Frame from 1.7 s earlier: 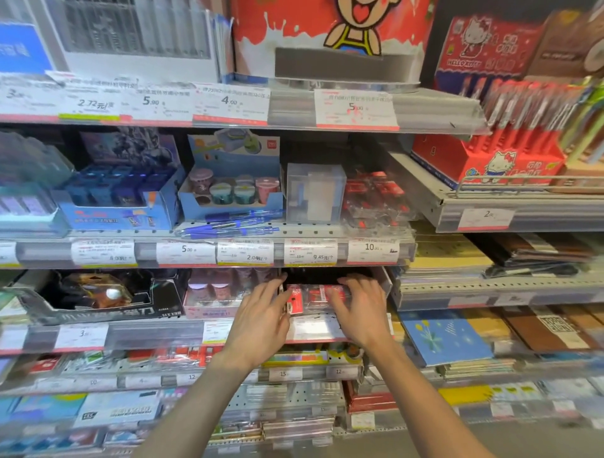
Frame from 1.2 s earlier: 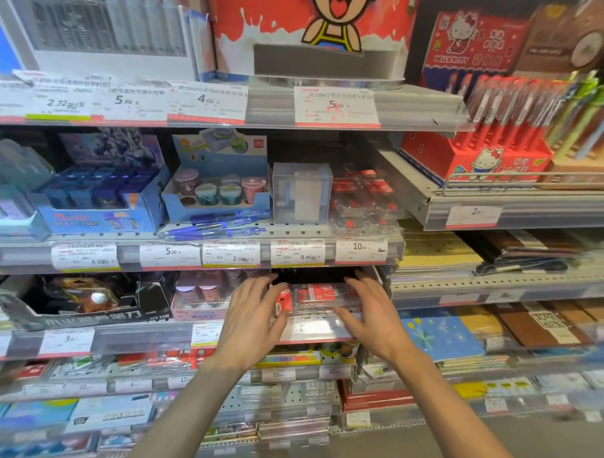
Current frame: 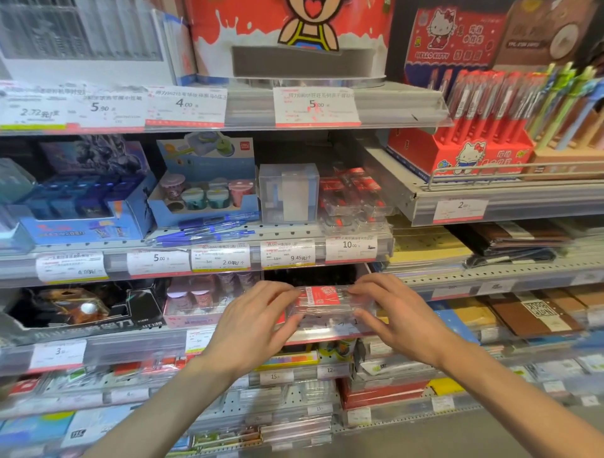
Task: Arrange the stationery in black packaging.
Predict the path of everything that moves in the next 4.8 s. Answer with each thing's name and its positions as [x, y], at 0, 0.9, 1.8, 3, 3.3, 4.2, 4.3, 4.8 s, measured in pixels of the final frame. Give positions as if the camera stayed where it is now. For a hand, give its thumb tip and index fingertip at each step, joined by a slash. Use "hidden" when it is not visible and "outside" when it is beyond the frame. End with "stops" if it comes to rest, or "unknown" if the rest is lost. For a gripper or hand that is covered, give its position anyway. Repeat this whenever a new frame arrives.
clear stationery case with red label: [326, 301] [358, 177] [362, 173] [370, 184] stops
clear stationery case with red label: hidden [315, 297] [315, 297] [315, 297] [316, 298] [313, 320] [307, 321] [288, 262]
left hand: [300, 313]/[298, 293] [292, 194]/[295, 166] [290, 209]/[295, 175] [289, 321]/[282, 300] [296, 316]/[285, 292] [282, 319]/[282, 315] [275, 321]/[276, 319] [247, 257]/[244, 255]
right hand: [355, 312]/[349, 289] [385, 207]/[397, 188] [365, 201]/[376, 192] [356, 307]/[364, 297] [333, 310]/[339, 290] [330, 337]/[333, 316] [326, 337]/[326, 314] [311, 275]/[306, 257]

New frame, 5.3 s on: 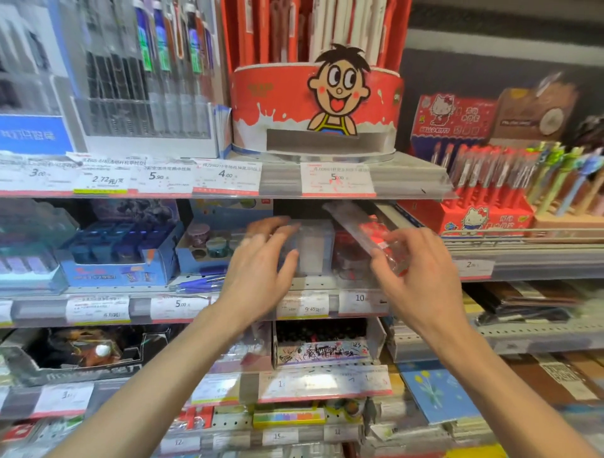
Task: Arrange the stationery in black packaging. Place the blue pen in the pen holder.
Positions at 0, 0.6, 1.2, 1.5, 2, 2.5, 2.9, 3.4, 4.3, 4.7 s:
clear stationery case with red label: [368, 235] [350, 238] [352, 237] [352, 240] [361, 257] stops
blue pen: [227, 274] [227, 274] [227, 274] [227, 274] [227, 274] [227, 274] [227, 274] [227, 274] [227, 274] [235, 262]
left hand: [293, 252]/[294, 228] [292, 255]/[305, 227] [298, 252]/[305, 228] [302, 244]/[301, 214] [311, 350]/[311, 329] [254, 423]/[256, 408] [152, 408]/[159, 409] [106, 353]/[124, 337] [201, 264]/[208, 257] [205, 261]/[210, 251]
right hand: [378, 254]/[389, 244] [349, 250]/[350, 237] [346, 248]/[357, 245] [346, 244]/[356, 227] [343, 366]/[342, 340] [306, 425]/[309, 408] [203, 429]/[228, 406] [181, 359]/[203, 347] [261, 264]/[260, 256] [254, 258]/[258, 251]

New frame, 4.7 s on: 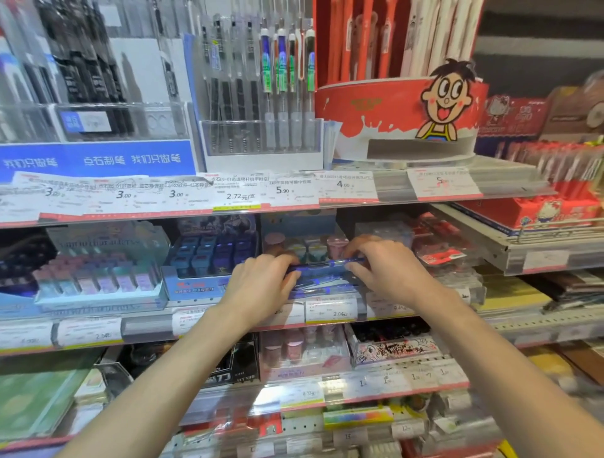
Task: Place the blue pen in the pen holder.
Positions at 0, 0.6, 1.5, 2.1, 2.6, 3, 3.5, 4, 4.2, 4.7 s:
blue pen: [323, 267] [284, 276] [64, 117] [113, 15] [118, 39] [134, 70] [137, 71] [132, 69] [128, 80] [128, 80]
left hand: [300, 268]/[296, 258] [251, 281]/[258, 277] [32, 165]/[30, 160] [82, 133]/[89, 105] [83, 139]/[87, 103] [86, 143]/[87, 103] [84, 143]/[86, 105] [83, 140]/[85, 101] [75, 137]/[79, 103] [50, 271]/[51, 237]
right hand: [346, 262]/[345, 255] [314, 272]/[312, 271] [55, 82]/[76, 52] outside outside [102, 25]/[121, 3] [108, 30]/[129, 16] [104, 30]/[130, 28] [88, 41]/[127, 39] [114, 249]/[160, 206]

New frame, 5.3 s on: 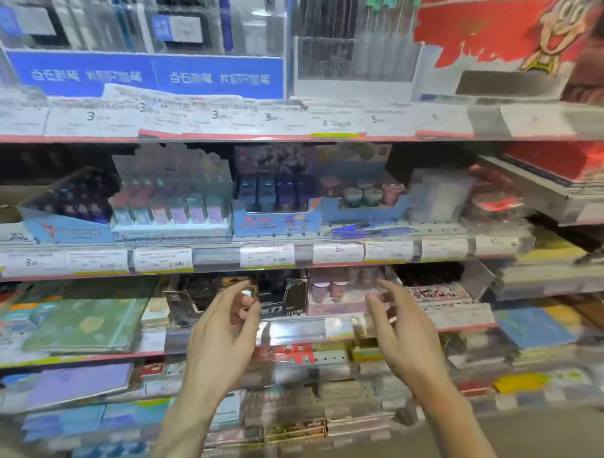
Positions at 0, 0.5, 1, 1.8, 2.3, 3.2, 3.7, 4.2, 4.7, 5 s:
blue pen: [366, 228] [366, 228] [366, 228] [376, 225] [384, 207] [310, 172] outside outside outside outside
left hand: [256, 303]/[252, 282] [342, 228]/[338, 218] [355, 226]/[352, 232] [362, 225]/[359, 225] [379, 216]/[371, 217] [272, 204]/[268, 200] [212, 30]/[210, 19] [196, 53]/[200, 6] [192, 63]/[197, 9] [194, 63]/[199, 9]
right hand: [372, 297]/[376, 280] [414, 215]/[424, 234] [402, 227]/[409, 229] [400, 218]/[419, 227] [409, 185]/[405, 193] [304, 153]/[303, 157] outside outside outside outside

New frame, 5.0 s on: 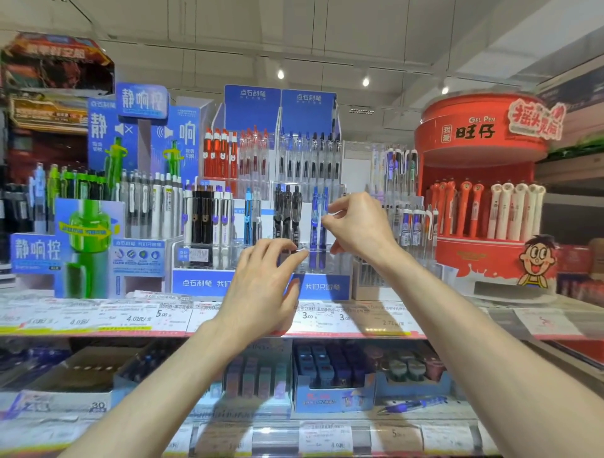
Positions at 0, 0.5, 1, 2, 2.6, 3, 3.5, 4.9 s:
blue pen: [412, 406] [412, 406] [412, 406] [412, 406] [412, 406] [413, 400] [421, 383] [357, 228]
left hand: [295, 282]/[301, 251] [300, 281]/[302, 253] [290, 380]/[294, 345] [395, 416]/[385, 389] [414, 397]/[402, 403] [413, 399]/[409, 402] [433, 397]/[429, 388] [307, 274]/[310, 266]
right hand: [329, 214]/[330, 209] [316, 226]/[330, 205] [347, 372]/[365, 334] [469, 403]/[469, 382] [446, 403]/[445, 404] [446, 398]/[445, 395] [455, 376]/[456, 365] [373, 210]/[379, 204]

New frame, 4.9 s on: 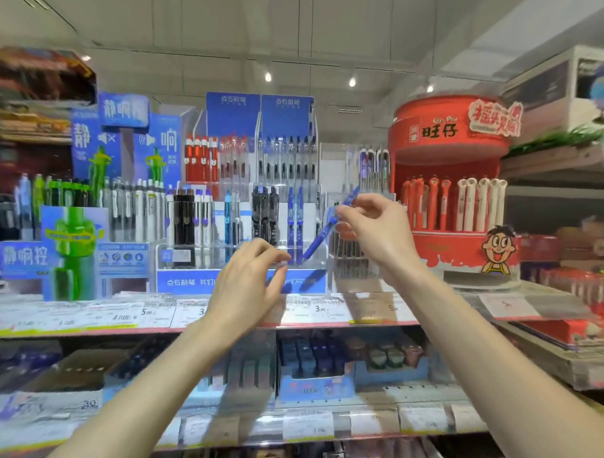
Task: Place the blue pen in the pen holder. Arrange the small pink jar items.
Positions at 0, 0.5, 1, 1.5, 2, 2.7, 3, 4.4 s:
blue pen: [330, 225] [317, 204] [307, 219] [309, 223] [308, 234] stops
left hand: [283, 269]/[286, 261] [278, 270]/[284, 248] [277, 272]/[283, 248] [277, 269]/[284, 246] [281, 269]/[285, 245] [273, 392]/[272, 361] outside [375, 406]/[366, 400]
right hand: [340, 207]/[346, 201] [319, 181]/[324, 170] [309, 201]/[308, 191] [310, 204]/[308, 179] [307, 213]/[310, 176] [350, 425]/[363, 374] outside [422, 360]/[414, 346]

